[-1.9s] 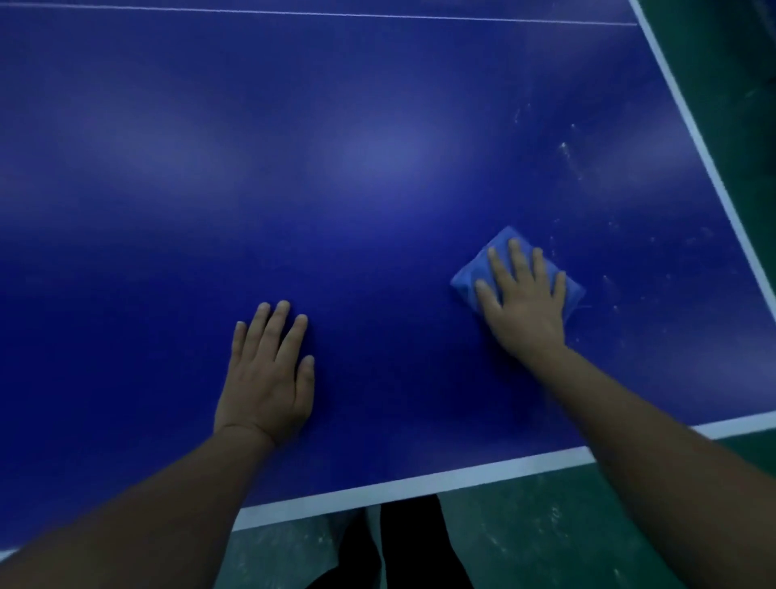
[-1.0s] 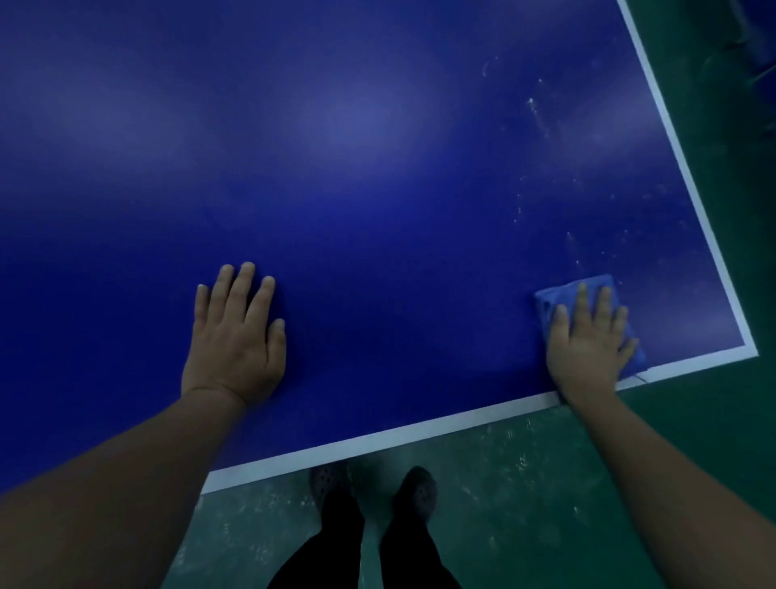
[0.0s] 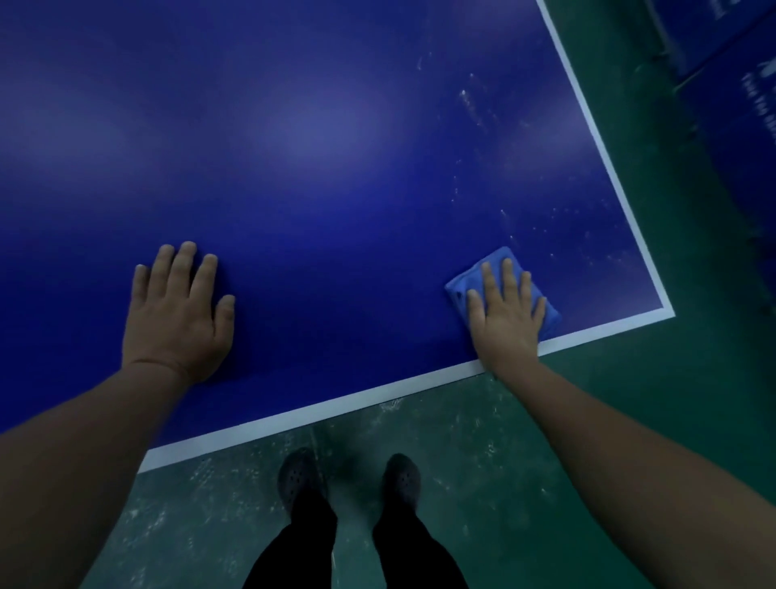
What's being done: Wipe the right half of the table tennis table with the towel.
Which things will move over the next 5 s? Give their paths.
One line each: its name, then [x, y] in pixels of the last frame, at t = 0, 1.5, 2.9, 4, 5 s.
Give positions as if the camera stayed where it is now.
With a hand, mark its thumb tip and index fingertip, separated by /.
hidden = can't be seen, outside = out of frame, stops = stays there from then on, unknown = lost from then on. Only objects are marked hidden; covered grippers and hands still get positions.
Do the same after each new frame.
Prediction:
folded blue towel: [502, 304] [541, 296] [616, 206] [579, 316] [627, 297]
left hand: [227, 295]/[203, 257] [428, 336]/[394, 313] [536, 320]/[508, 296] [514, 321]/[486, 293] [517, 345]/[490, 318]
right hand: [474, 293]/[491, 264] [522, 316]/[503, 285] [598, 202]/[603, 176] [560, 331]/[547, 296] [602, 295]/[607, 265]

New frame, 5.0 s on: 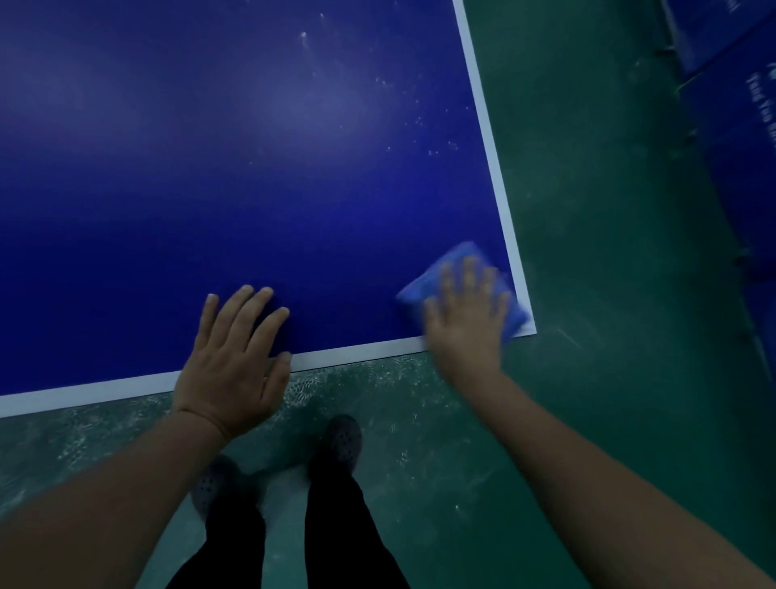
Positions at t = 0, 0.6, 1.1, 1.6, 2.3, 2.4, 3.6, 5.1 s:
folded blue towel: [464, 304] [499, 270] [476, 269] [485, 193] [419, 206] [472, 197] [324, 312] [239, 144]
left hand: [285, 350]/[273, 313] [285, 345]/[265, 310] [287, 341]/[263, 311] [283, 343]/[260, 312] [290, 333]/[260, 313] [288, 339]/[262, 313] [103, 368]/[101, 334] [182, 292]/[160, 274]
right hand: [431, 298]/[450, 261] [480, 249]/[500, 220] [442, 277]/[443, 240] [452, 195]/[459, 160] [385, 219]/[382, 184] [439, 201]/[443, 168] [275, 308]/[301, 267] [195, 149]/[197, 111]

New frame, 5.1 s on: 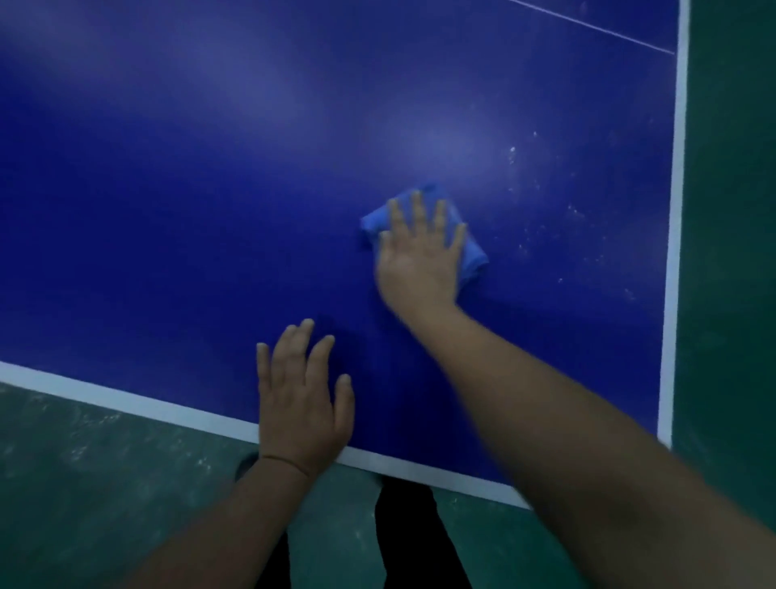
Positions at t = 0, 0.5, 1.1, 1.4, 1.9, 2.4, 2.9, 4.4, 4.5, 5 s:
folded blue towel: [424, 240] [491, 284] [641, 294] [641, 307] [650, 354] [638, 355] [588, 255] [645, 126] [636, 151] [654, 148]
left hand: [341, 374]/[324, 343] [416, 391]/[400, 353] [418, 393]/[398, 355] [427, 396]/[398, 354] [504, 429]/[480, 383] [504, 426]/[475, 386] [547, 320]/[494, 308] [539, 322]/[493, 310] [543, 320]/[497, 308] [543, 321]/[504, 303]
right hand: [388, 237]/[400, 202] [456, 295]/[453, 259] [602, 302]/[597, 264] [601, 308]/[606, 271] [611, 358]/[613, 319] [602, 367]/[591, 326] [580, 283]/[544, 262] [618, 123]/[608, 96] [608, 150]/[598, 121] [624, 150]/[612, 120]

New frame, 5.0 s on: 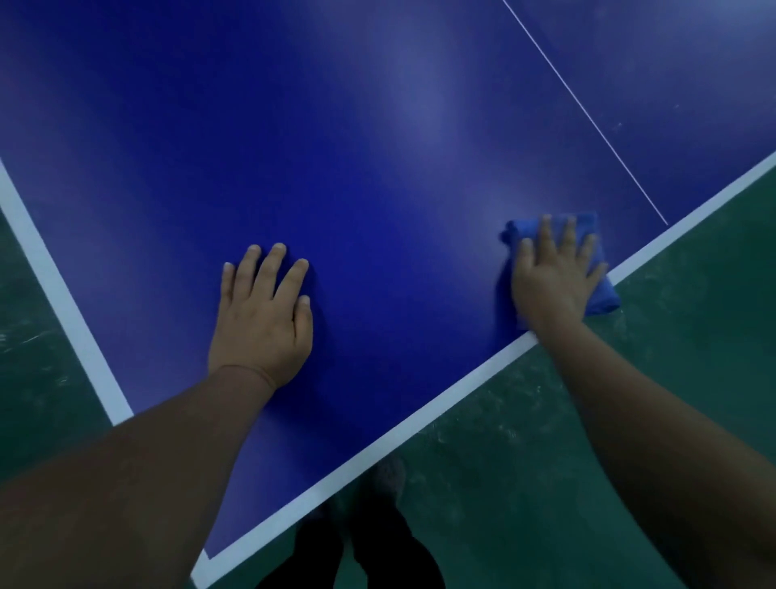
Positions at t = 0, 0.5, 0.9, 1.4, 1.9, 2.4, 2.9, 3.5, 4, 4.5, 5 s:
folded blue towel: [561, 267] [557, 234] [560, 181] [476, 67] [532, 122] [520, 178] [529, 223] [616, 233] [669, 188] [711, 149] [587, 70]
left hand: [300, 296]/[295, 261] [355, 277]/[323, 247] [405, 235]/[366, 214] [401, 238]/[368, 220] [401, 237]/[366, 221] [402, 235]/[366, 219] [405, 235]/[367, 214] [410, 235]/[370, 210] [443, 243]/[394, 224] [582, 241]/[533, 228] [576, 242]/[531, 232]
right hand: [527, 241]/[547, 217] [520, 212]/[531, 185] [521, 182]/[520, 155] [443, 56]/[444, 30] [499, 134]/[492, 103] [493, 202]/[477, 170] [502, 249]/[486, 216] [581, 234]/[577, 203] [640, 174]/[643, 149] [686, 143]/[675, 119] [566, 73]/[550, 50]

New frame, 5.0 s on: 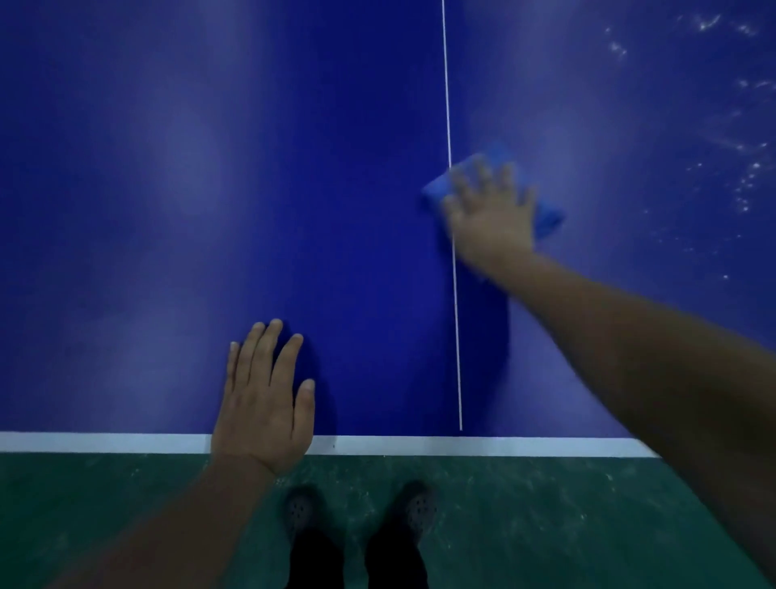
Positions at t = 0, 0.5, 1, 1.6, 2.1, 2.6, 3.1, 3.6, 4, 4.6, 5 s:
folded blue towel: [493, 208] [606, 262] [660, 344] [512, 299] [477, 191] [485, 26] [452, 42] [511, 28] [502, 35] outside outside
left hand: [304, 376]/[292, 338] [306, 377]/[292, 339] [306, 379]/[290, 337] [313, 378]/[299, 340] [382, 182]/[369, 155] [404, 150]/[392, 133] [402, 159]/[391, 138] [403, 156]/[392, 140] [404, 156]/[391, 138] [404, 148]/[389, 143] [408, 142]/[388, 143]
right hand: [456, 199]/[461, 169] [560, 246]/[578, 216] [616, 313]/[641, 286] [466, 307]/[469, 270] [446, 207]/[438, 182] [450, 27]/[452, 7] [423, 53]/[415, 38] [479, 31]/[478, 9] [466, 34]/[468, 14] outside outside

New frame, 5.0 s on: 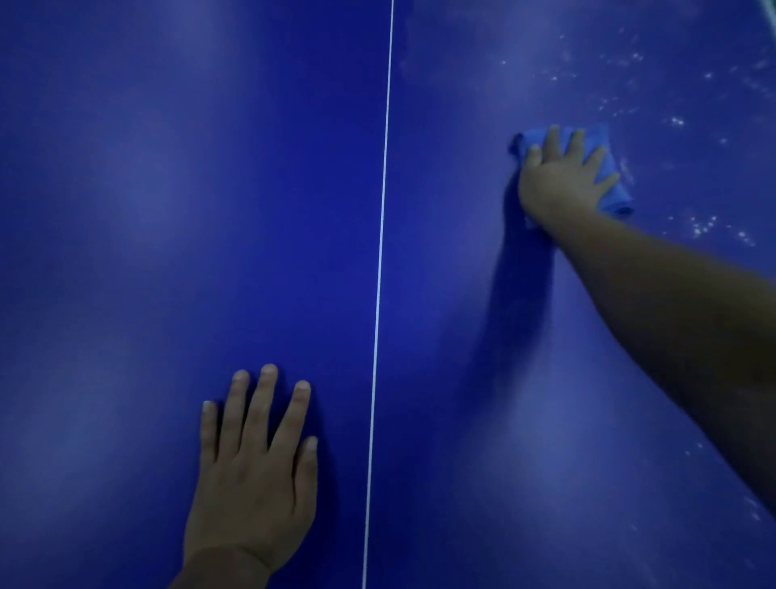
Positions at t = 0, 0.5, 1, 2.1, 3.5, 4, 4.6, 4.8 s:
folded blue towel: [571, 175] [527, 217] [506, 240] [516, 486] outside outside outside outside
left hand: [309, 430]/[293, 389] [308, 436]/[296, 385] [305, 437]/[294, 384] [313, 439]/[291, 383] outside outside stops
right hand: [539, 149]/[559, 131] [489, 218]/[488, 185] [465, 250]/[460, 213] [478, 537]/[451, 477] outside outside outside outside/[492, 529]

